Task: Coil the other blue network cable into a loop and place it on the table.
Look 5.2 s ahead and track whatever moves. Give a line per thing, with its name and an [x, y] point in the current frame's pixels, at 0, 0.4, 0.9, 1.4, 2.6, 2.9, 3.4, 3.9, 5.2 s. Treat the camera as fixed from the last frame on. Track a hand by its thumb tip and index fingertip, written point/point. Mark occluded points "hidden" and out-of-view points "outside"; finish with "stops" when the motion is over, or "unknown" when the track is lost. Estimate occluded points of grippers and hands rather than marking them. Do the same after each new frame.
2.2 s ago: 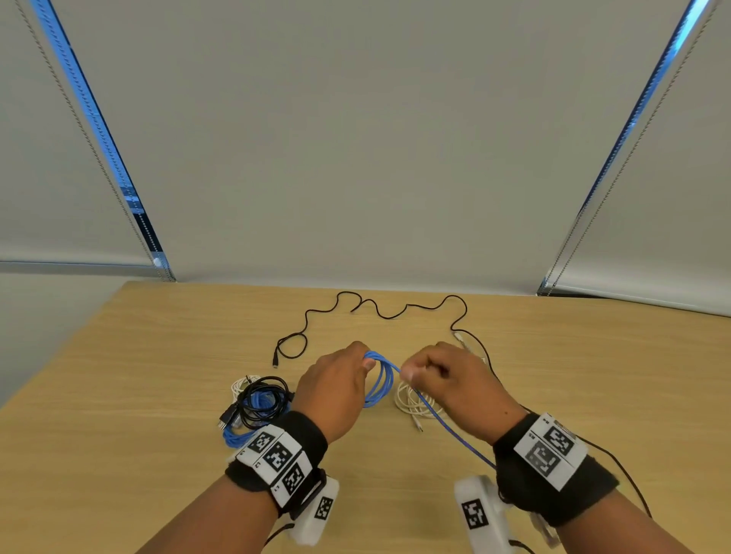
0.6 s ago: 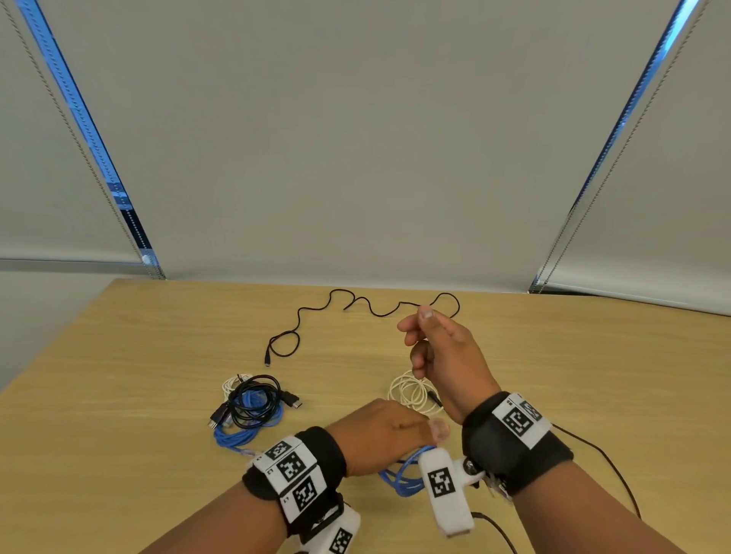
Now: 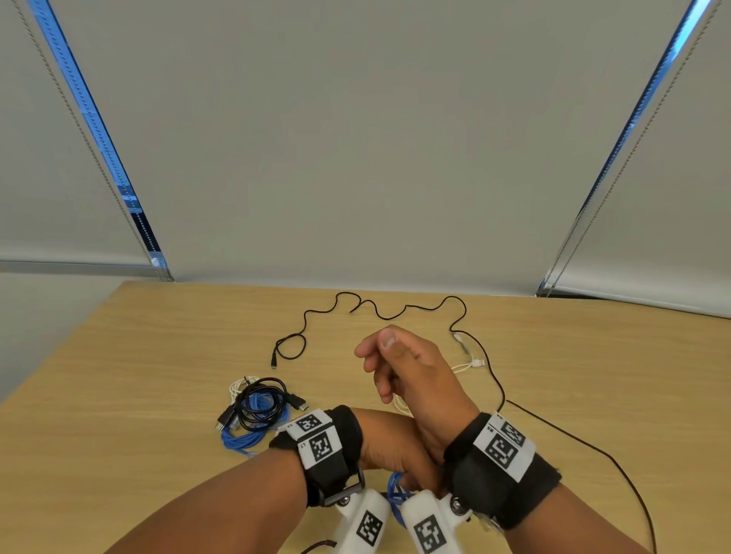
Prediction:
blue network cable: [396, 493] [406, 484] [399, 479] [389, 452] [400, 479] [393, 408] [366, 397] [401, 394] [390, 375]
left hand: [426, 490]/[432, 495] [429, 461]/[445, 468] [423, 456]/[435, 474] [413, 436]/[433, 444] [422, 447]/[431, 469] [395, 378]/[394, 387] [365, 368]/[368, 388] [396, 374]/[403, 377] [378, 358]/[388, 370]
right hand: [386, 330]/[358, 353] [455, 285]/[414, 303] [453, 299]/[418, 318] [447, 300]/[422, 314] [423, 283]/[410, 300] [404, 396]/[396, 375] [473, 374]/[460, 372] [406, 380]/[405, 390] [409, 361]/[396, 373]

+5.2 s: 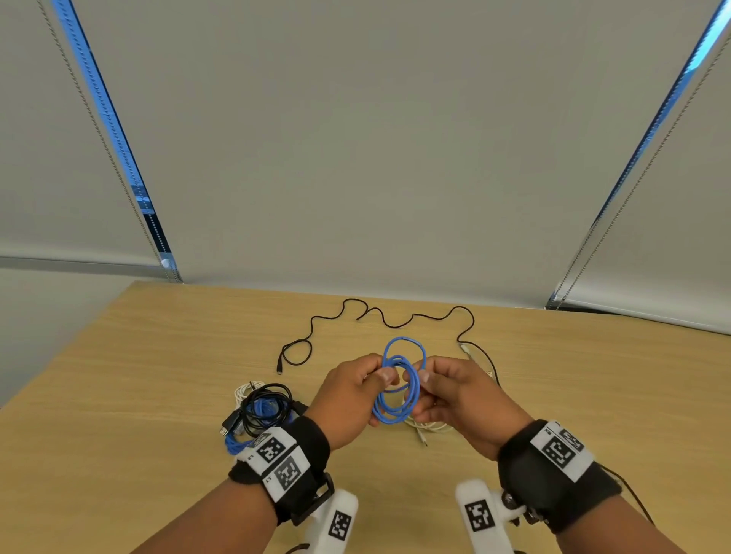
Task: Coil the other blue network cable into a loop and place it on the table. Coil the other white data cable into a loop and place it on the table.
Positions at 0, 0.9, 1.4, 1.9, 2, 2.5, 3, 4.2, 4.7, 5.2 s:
blue network cable: [397, 386] [368, 376] [384, 369] [383, 364] [389, 367] [389, 368] [387, 405] [266, 402] stops
long white data cable: [425, 420] [425, 420] [425, 420] [425, 420] [425, 420] [425, 420] [425, 420] [411, 405] [425, 379] [380, 374]
left hand: [386, 369]/[396, 381] [351, 357]/[354, 369] [368, 361]/[375, 371] [366, 350]/[375, 354] [371, 355]/[381, 358] [369, 361]/[386, 361] [382, 385]/[390, 405] [373, 396]/[380, 367] [403, 350]/[413, 363] [328, 355]/[346, 337]
right hand: [418, 373]/[404, 385] [413, 402]/[394, 413] [429, 393]/[426, 374] [424, 395]/[420, 397] [427, 393]/[425, 397] [402, 396]/[402, 393] [402, 365]/[397, 364] [422, 408]/[418, 413] [439, 351]/[431, 373] [476, 347]/[460, 354]

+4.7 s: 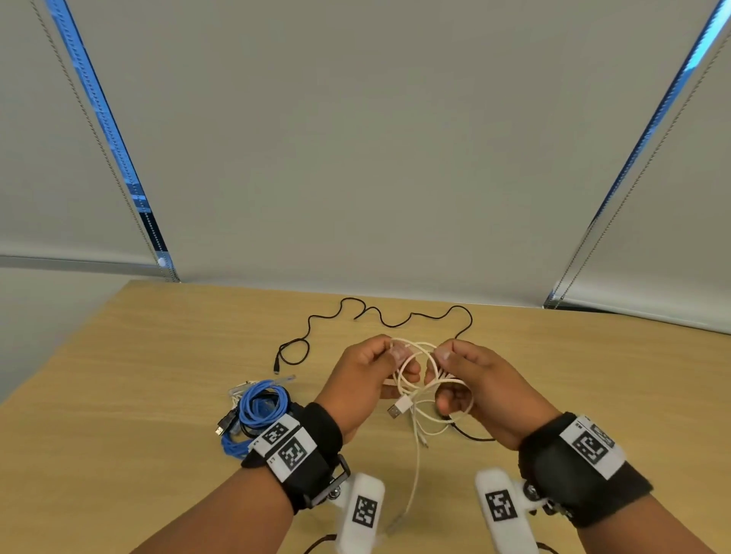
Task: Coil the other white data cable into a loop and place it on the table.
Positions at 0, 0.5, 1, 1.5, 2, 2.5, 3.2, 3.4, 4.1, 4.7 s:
long white data cable: [420, 379] [377, 373] [360, 375] [391, 398] [403, 413] [408, 403] [408, 392] [374, 339] [436, 366] [389, 399]
left hand: [399, 350]/[410, 363] [325, 354]/[342, 337] [337, 334]/[352, 335] [375, 373]/[392, 353] [387, 406]/[400, 388] [381, 386]/[398, 406] [384, 378]/[395, 401] [348, 328]/[359, 341] [365, 368]/[364, 394] [380, 365]/[386, 394]
right hand: [436, 351]/[427, 372] [474, 346]/[457, 353] [498, 371]/[490, 370] [420, 381]/[424, 396] [421, 392]/[413, 357] [412, 380]/[408, 378] [417, 383]/[413, 392] [407, 438]/[398, 438] [477, 366]/[469, 354] [393, 395]/[377, 384]

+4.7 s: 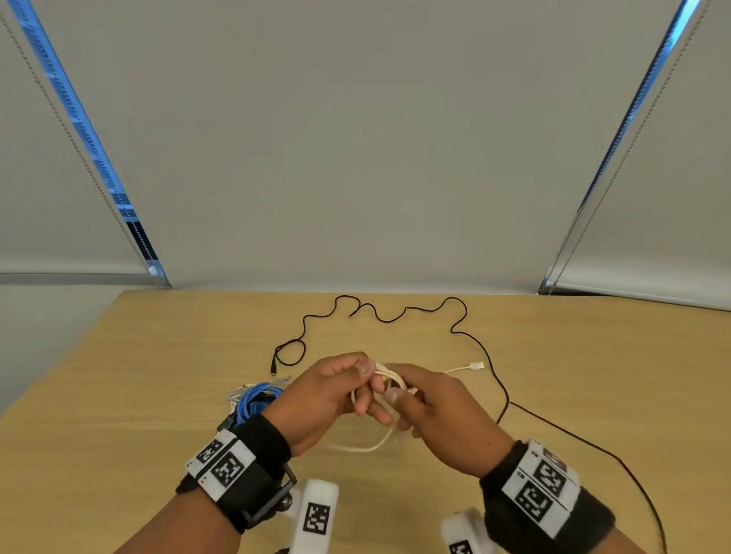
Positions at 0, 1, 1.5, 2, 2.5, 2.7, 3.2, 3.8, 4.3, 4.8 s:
long white data cable: [379, 394] [350, 349] [411, 393] [404, 389] [389, 379] [399, 394] [390, 377] [373, 382] [377, 379] [347, 348]
left hand: [371, 361]/[379, 389] [349, 338]/[363, 341] [398, 384]/[399, 410] [385, 379]/[396, 398] [372, 368]/[375, 383] [380, 373]/[386, 392] [371, 371]/[384, 393] [348, 359]/[358, 375] [352, 357]/[362, 372] [321, 342]/[334, 349]
right hand: [386, 390]/[370, 380] [375, 458]/[370, 446] [423, 364]/[402, 365] [418, 364]/[409, 393] [413, 388]/[399, 397] [403, 407]/[411, 433] [396, 391]/[390, 397] [397, 409]/[406, 449] [422, 425]/[416, 419] [421, 411]/[419, 429]

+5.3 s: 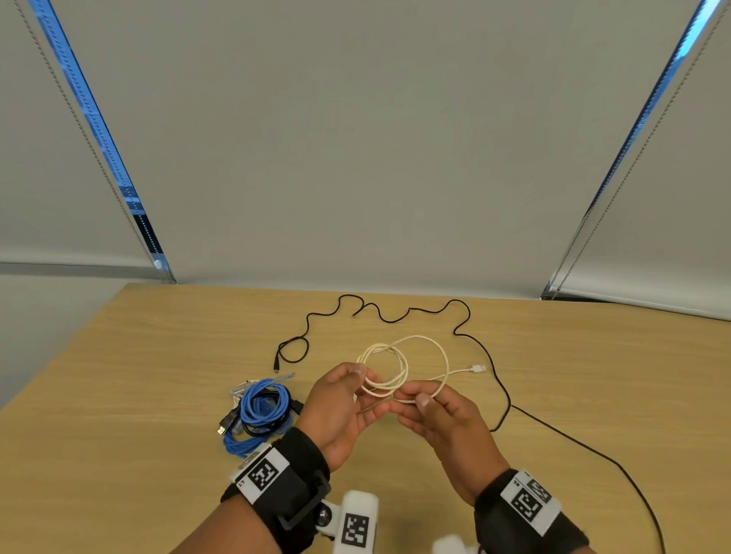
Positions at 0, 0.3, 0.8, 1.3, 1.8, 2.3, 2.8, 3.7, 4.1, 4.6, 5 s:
long white data cable: [386, 369] [385, 374] [384, 386] [386, 391] [383, 413] [398, 419] [400, 409] [384, 392] [402, 426] [391, 408] [396, 407]
left hand: [362, 371]/[374, 378] [361, 375]/[374, 381] [370, 373]/[384, 384] [375, 371]/[378, 391] [372, 388]/[382, 408] [386, 401]/[395, 411] [389, 387]/[394, 403] [362, 382]/[372, 357] [397, 394]/[408, 392] [371, 390]/[383, 384] [379, 389]/[393, 379]
right hand: [421, 397]/[403, 391] [417, 403]/[405, 396] [405, 396]/[386, 376] [395, 388]/[395, 390] [430, 364]/[424, 366] [434, 378]/[428, 383] [409, 381]/[390, 401] [423, 395]/[406, 399] [422, 382]/[415, 399] [418, 393]/[416, 406] [406, 395]/[396, 392]

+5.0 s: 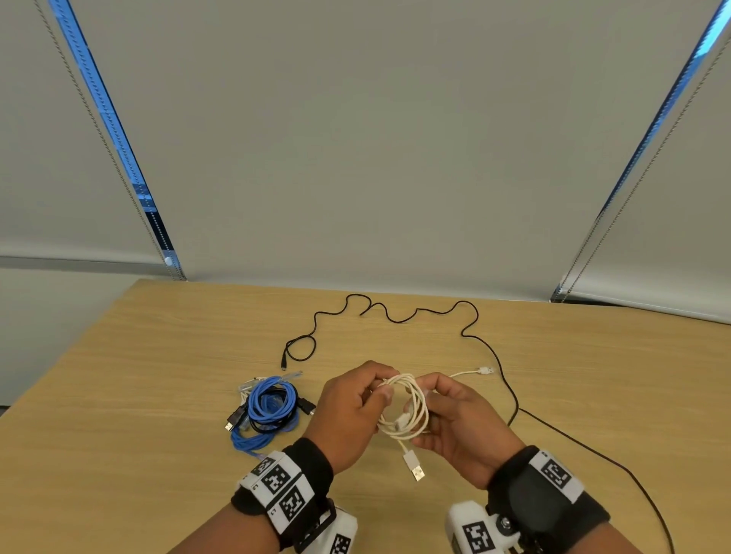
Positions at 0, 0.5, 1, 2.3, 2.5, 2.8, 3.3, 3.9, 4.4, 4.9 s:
long white data cable: [403, 408] [383, 422] [280, 387] [300, 379] stops
short white data cable: [461, 374] [461, 374] [422, 397] [419, 374] [426, 361] [418, 316] [408, 382] [356, 479] [342, 366] [395, 385]
left hand: [387, 389]/[401, 379] [368, 406]/[372, 400] [263, 375]/[266, 375] [351, 365]/[360, 375] [333, 367]/[342, 376] [364, 380]/[367, 400] [387, 378]/[390, 398] [359, 375]/[377, 375] [321, 373]/[334, 383] [382, 379]/[401, 373]
right hand: [414, 395]/[404, 392] [392, 412]/[385, 411] [430, 403]/[421, 405] [475, 374]/[477, 383] [511, 352]/[506, 358] [446, 371]/[443, 340] [418, 383]/[413, 350] [371, 387]/[372, 407] [375, 394]/[370, 403] [390, 399]/[406, 424]

